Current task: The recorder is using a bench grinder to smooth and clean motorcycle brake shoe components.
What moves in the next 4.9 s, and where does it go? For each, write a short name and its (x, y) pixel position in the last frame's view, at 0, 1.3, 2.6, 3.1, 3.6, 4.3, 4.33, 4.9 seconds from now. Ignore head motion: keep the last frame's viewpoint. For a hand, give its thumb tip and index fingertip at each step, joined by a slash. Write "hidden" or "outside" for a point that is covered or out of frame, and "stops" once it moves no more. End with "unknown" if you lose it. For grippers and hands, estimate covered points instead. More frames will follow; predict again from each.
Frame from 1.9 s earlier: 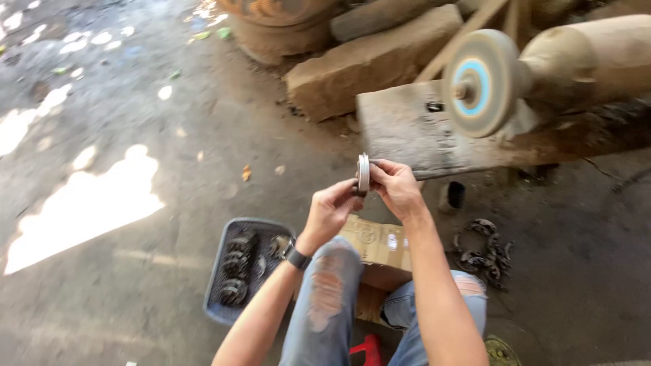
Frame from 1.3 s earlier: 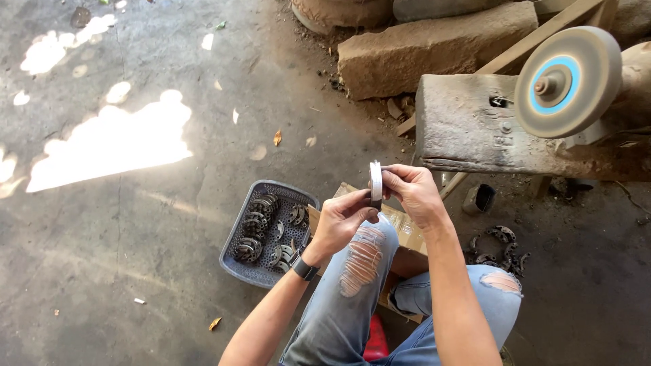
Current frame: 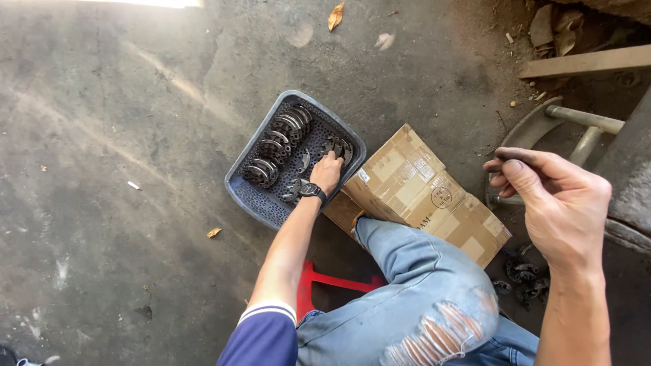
curved metal brake shoe: hidden hidden (596, 295) outside outside outside outside outside
left hand: (338, 165)/(339, 165) outside outside outside outside outside outside outside
right hand: (506, 162)/(501, 148) (605, 335)/(602, 340) (584, 288)/(596, 294) outside outside outside outside outside

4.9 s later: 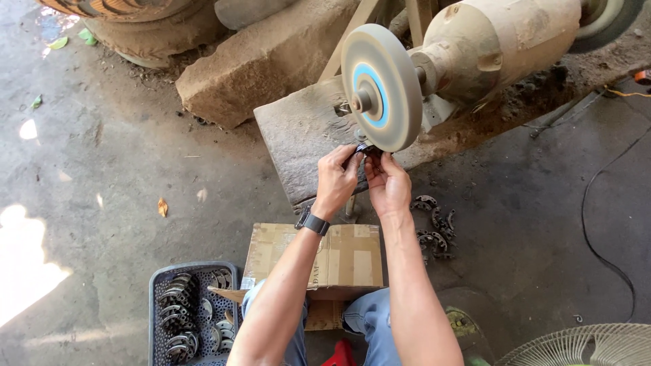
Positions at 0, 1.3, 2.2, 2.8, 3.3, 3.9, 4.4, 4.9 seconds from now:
curved metal brake shoe: (369, 150) (372, 152) (346, 152) (356, 150) (344, 152) (344, 152) (344, 155) (351, 153)
left hand: (360, 153)/(359, 147) (365, 158)/(363, 151) (331, 167)/(329, 161) (347, 167)/(341, 169) (329, 168)/(327, 166) (334, 167)/(332, 163) (334, 169)/(333, 163) (343, 167)/(340, 166)
right hand: (388, 151)/(379, 146) (396, 151)/(388, 147) (360, 154)/(351, 151) (370, 148)/(364, 145) (355, 153)/(348, 149) (361, 150)/(354, 145) (362, 152)/(356, 148) (370, 150)/(364, 145)

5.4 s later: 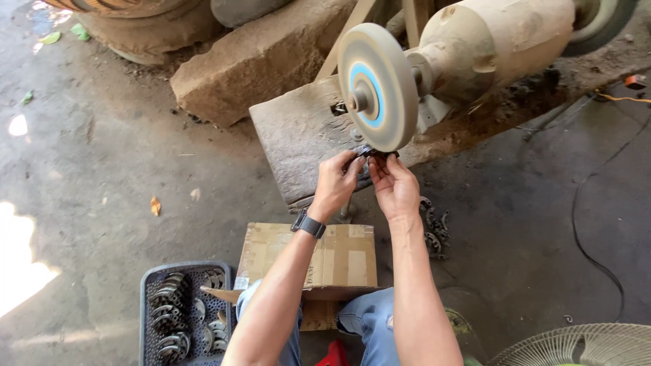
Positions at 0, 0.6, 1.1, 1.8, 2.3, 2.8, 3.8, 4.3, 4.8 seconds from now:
curved metal brake shoe: (372, 153) (385, 154) (389, 151) (383, 148) (372, 149) (381, 151) (386, 150) (366, 147) (383, 149)
left hand: (362, 160)/(360, 155) (376, 156)/(375, 152) (378, 155)/(376, 153) (374, 154)/(373, 149) (357, 160)/(356, 151) (371, 156)/(369, 148) (373, 156)/(372, 159) (358, 167)/(359, 170) (362, 156)/(369, 144)
right hand: (392, 155)/(384, 150) (406, 152)/(398, 147) (413, 150)/(403, 146) (406, 149)/(396, 145) (393, 152)/(388, 147) (404, 152)/(395, 147) (403, 151)/(395, 148) (379, 145)/(372, 144) (395, 156)/(390, 149)

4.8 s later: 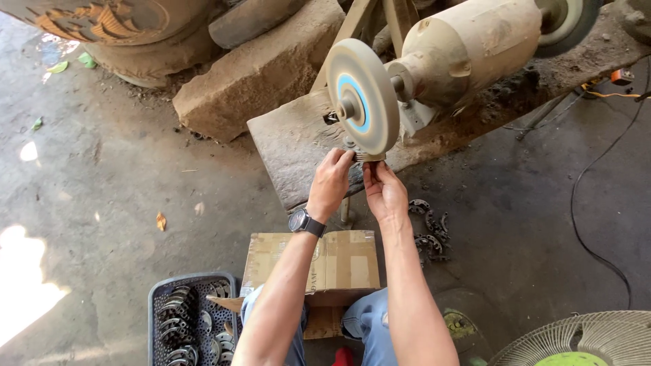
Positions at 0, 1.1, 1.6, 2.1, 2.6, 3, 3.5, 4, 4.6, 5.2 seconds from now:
curved metal brake shoe: (368, 157) (357, 157) (352, 153) (258, 210) (146, 362) outside outside hidden hidden hidden
left hand: (348, 165)/(354, 153) (342, 168)/(341, 163) (342, 165)/(341, 159) (254, 236)/(261, 224) outside/(154, 364) outside outside (180, 335)/(182, 330) (455, 296)/(464, 281) (470, 259)/(469, 250)
right hand: (382, 163)/(377, 157) (372, 159)/(365, 157) (373, 153)/(368, 149) (268, 193)/(256, 198) (138, 337)/(133, 333) (147, 365)/(146, 358) outside (163, 329)/(159, 321) (535, 219)/(526, 221) (469, 252)/(470, 261)

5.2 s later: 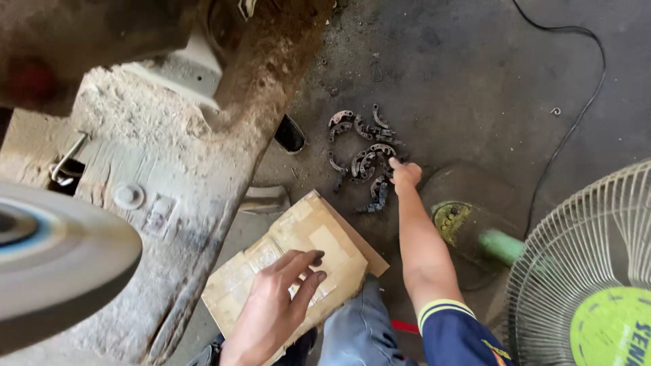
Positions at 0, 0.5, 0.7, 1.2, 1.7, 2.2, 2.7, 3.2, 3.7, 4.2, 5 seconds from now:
curved metal brake shoe: (395, 163) (368, 154) (291, 175) (149, 236) (131, 227) (104, 231) (109, 234) (114, 228) (106, 246) (99, 247) (87, 242)
left hand: (320, 278)/(319, 259) (274, 343)/(272, 311) (239, 357)/(233, 325) (124, 284)/(119, 277) (88, 269)/(87, 262) (72, 267)/(68, 260) (73, 273)/(65, 265) (83, 261)/(77, 255) (86, 278)/(73, 270) (93, 282)/(81, 272) (79, 287)/(68, 280)
right hand: (394, 160)/(401, 169) (368, 161)/(371, 149) (303, 177)/(298, 169) (181, 213)/(170, 206) (165, 205)/(160, 196) (141, 208)/(136, 198) (144, 208)/(136, 201) (153, 200)/(145, 190) (139, 219)/(131, 210) (125, 222)/(113, 215) (115, 225)/(107, 221)

